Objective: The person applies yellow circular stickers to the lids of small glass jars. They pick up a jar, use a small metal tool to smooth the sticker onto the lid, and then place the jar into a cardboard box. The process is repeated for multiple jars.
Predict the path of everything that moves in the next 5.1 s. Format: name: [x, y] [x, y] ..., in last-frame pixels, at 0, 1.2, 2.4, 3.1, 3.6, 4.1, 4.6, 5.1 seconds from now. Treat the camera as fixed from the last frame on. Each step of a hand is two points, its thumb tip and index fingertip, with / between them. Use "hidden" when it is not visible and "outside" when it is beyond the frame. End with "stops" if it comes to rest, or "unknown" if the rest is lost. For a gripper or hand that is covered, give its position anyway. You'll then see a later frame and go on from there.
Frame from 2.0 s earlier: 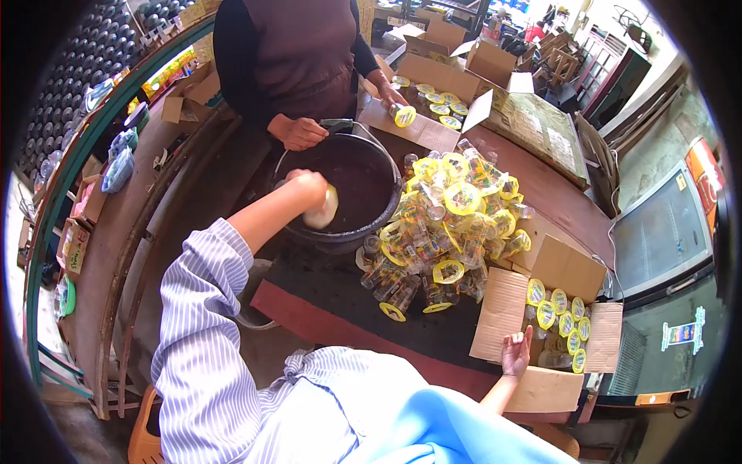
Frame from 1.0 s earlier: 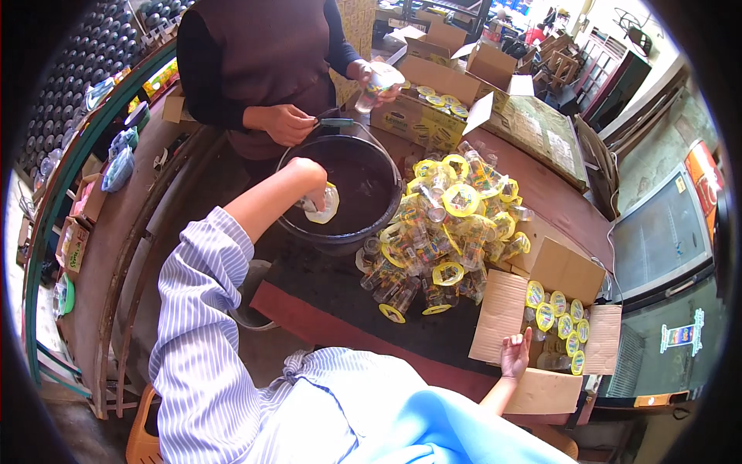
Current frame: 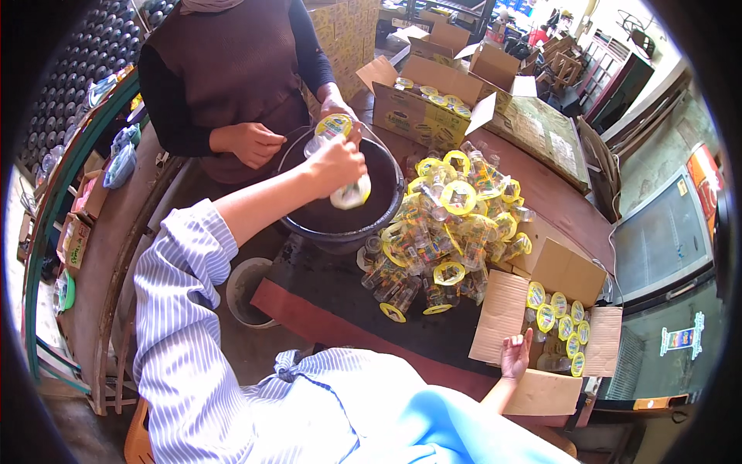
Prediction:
clear plastic cup with yellow lid: [339, 174] [413, 213] hidden hidden hidden hidden hidden hidden
clear plastic cup with yellow lid: hidden hidden hidden hidden [522, 332] [536, 342] [509, 350] [442, 331]
flat metal blade: hidden hidden hidden [559, 356] [559, 358] [543, 342] [521, 320] [489, 290]
left hand: [341, 176]/[352, 170] [415, 211]/[415, 188] [447, 321]/[445, 278] [532, 348]/[520, 324] [530, 335]/[521, 321] [536, 336]/[531, 328] [505, 353]/[504, 343] [438, 357]/[445, 316]
right hand: [526, 342]/[531, 327] [527, 341]/[533, 328] [521, 336]/[525, 326] [554, 371]/[559, 363] [554, 373]/[559, 364] [564, 380]/[569, 370] [541, 350]/[542, 341] [484, 312]/[489, 300]

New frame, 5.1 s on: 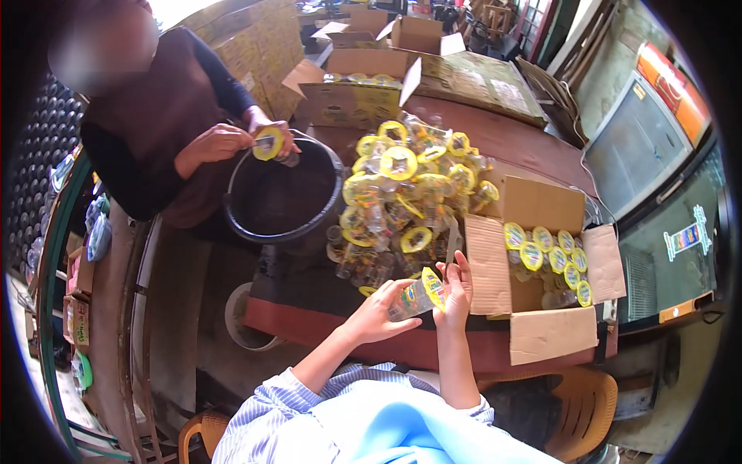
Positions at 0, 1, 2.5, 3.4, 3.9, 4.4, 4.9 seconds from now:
clear plastic cup with yellow lid: [416, 297] [360, 262] [284, 218] [286, 217] [284, 215] [274, 195] [277, 195]
flat metal blade: [452, 244] [393, 213] [279, 204] [278, 204] [278, 207] [280, 192] [283, 170]
left hand: [419, 324]/[414, 281] [372, 280]/[352, 240] [301, 225]/[273, 204] [303, 228]/[275, 203] [301, 224]/[274, 201] [290, 200]/[265, 184] [290, 204]/[274, 183]
right hand: [453, 266]/[456, 253] [398, 245]/[407, 228] [307, 220]/[291, 203] [302, 218]/[289, 204] [303, 215]/[286, 205] [304, 194]/[299, 192] [311, 166]/[296, 162]

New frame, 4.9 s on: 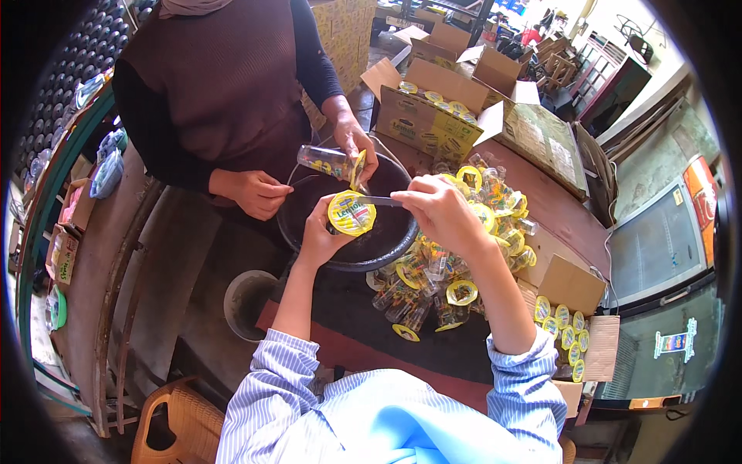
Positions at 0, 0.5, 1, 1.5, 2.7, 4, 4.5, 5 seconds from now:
clear plastic cup with yellow lid: [349, 215] [351, 221] [352, 222] [353, 223] [356, 225] [352, 215] [328, 207] [320, 194]
flat metal blade: [380, 201] [363, 205] [359, 209] [360, 211] [364, 219] [528, 319] [524, 349] [525, 351]
left hand: [362, 230]/[349, 199] [361, 242]/[356, 203] [361, 245]/[357, 204] [361, 246]/[359, 206] [362, 248]/[362, 208] [355, 234]/[357, 196] [336, 229]/[351, 199] [322, 220]/[342, 197]
right hand: [413, 207]/[399, 198] [391, 203]/[380, 200] [385, 209]/[371, 206] [389, 210]/[372, 206] [396, 220]/[379, 216] [530, 332]/[533, 323] [531, 352]/[534, 343] [533, 355]/[535, 345]

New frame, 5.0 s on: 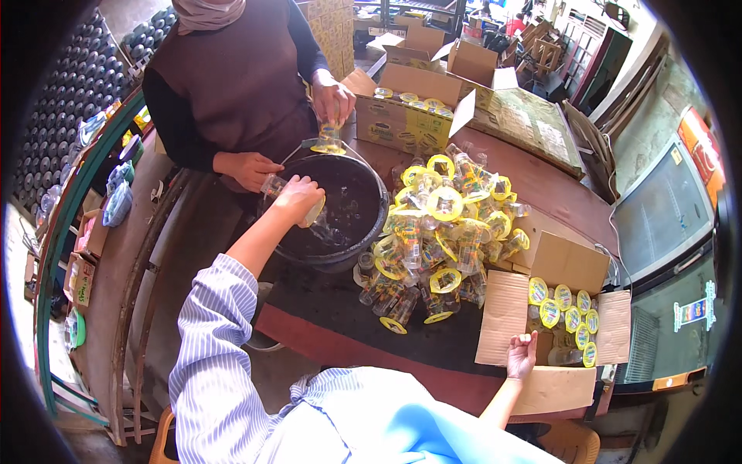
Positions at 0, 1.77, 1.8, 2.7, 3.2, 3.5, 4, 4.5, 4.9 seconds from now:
clear plastic cup with yellow lid: [296, 200] [299, 174] [299, 174] [308, 200] [302, 180] [307, 165] [297, 209] [310, 169] [312, 158]
flat metal blade: [524, 338] [523, 337] [523, 338] [455, 349] stops
left hand: [299, 223]/[316, 200] [314, 183]/[317, 179] [314, 186]/[318, 182] [313, 204]/[302, 188] [302, 206]/[312, 195] [325, 186]/[327, 180] [305, 226]/[305, 208] [320, 199]/[316, 197] [325, 181]/[322, 180]
right hand: [534, 341]/[535, 331] [532, 341]/[534, 330] [532, 341]/[534, 330] [467, 353]/[466, 341] stops

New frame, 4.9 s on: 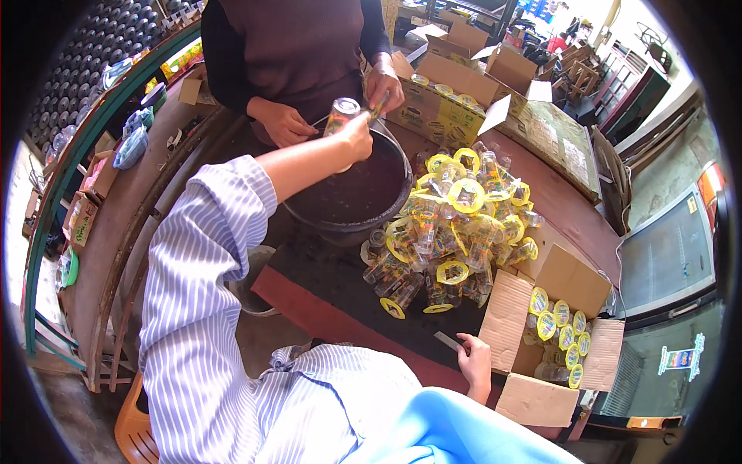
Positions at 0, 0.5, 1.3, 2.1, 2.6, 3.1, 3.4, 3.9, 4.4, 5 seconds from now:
clear plastic cup with yellow lid: [341, 125] [333, 133] [334, 152] [327, 176] [314, 178] [324, 154] [320, 159] [324, 142] [417, 167] [444, 169]
left hand: [350, 151]/[346, 149] [339, 152]/[347, 142] [338, 175]/[343, 152] [341, 192]/[342, 168] [331, 195]/[333, 172] [342, 172]/[340, 148] [330, 175]/[330, 158] [332, 156]/[340, 151] [434, 161]/[412, 129] [436, 181]/[435, 144]
right hand: [460, 348]/[462, 336] [461, 347]/[461, 336] [461, 341]/[460, 332] [460, 345]/[505, 327] [461, 345]/[497, 337] [461, 346]/[496, 336] stops

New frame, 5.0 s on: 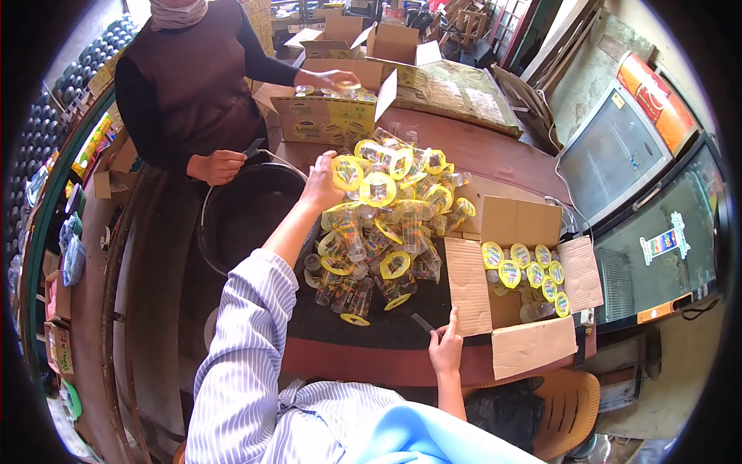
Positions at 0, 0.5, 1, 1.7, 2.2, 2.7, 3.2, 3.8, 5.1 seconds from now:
clear plastic cup with yellow lid: [537, 311] [537, 311] [537, 311] [537, 311] [537, 311] hidden hidden [526, 300] [450, 335]
flat metal blade: [423, 324] [422, 324] [419, 337] [549, 320] [556, 331] [558, 345] [557, 343] [556, 345] [478, 293]
left hand: [346, 187]/[333, 152] [328, 202]/[307, 157] [297, 236]/[271, 200] [505, 257]/[501, 231] [515, 292]/[521, 271] [536, 315]/[546, 306] [544, 315]/[548, 303] [527, 308]/[533, 290] [444, 359]/[440, 328]
right hand: [434, 333]/[459, 308] [435, 331]/[459, 305] [433, 346]/[446, 327] [548, 337]/[552, 329] [555, 346]/[556, 340] [558, 356]/[561, 350] [557, 358]/[559, 353] [556, 359]/[558, 354] [480, 305]/[478, 294]

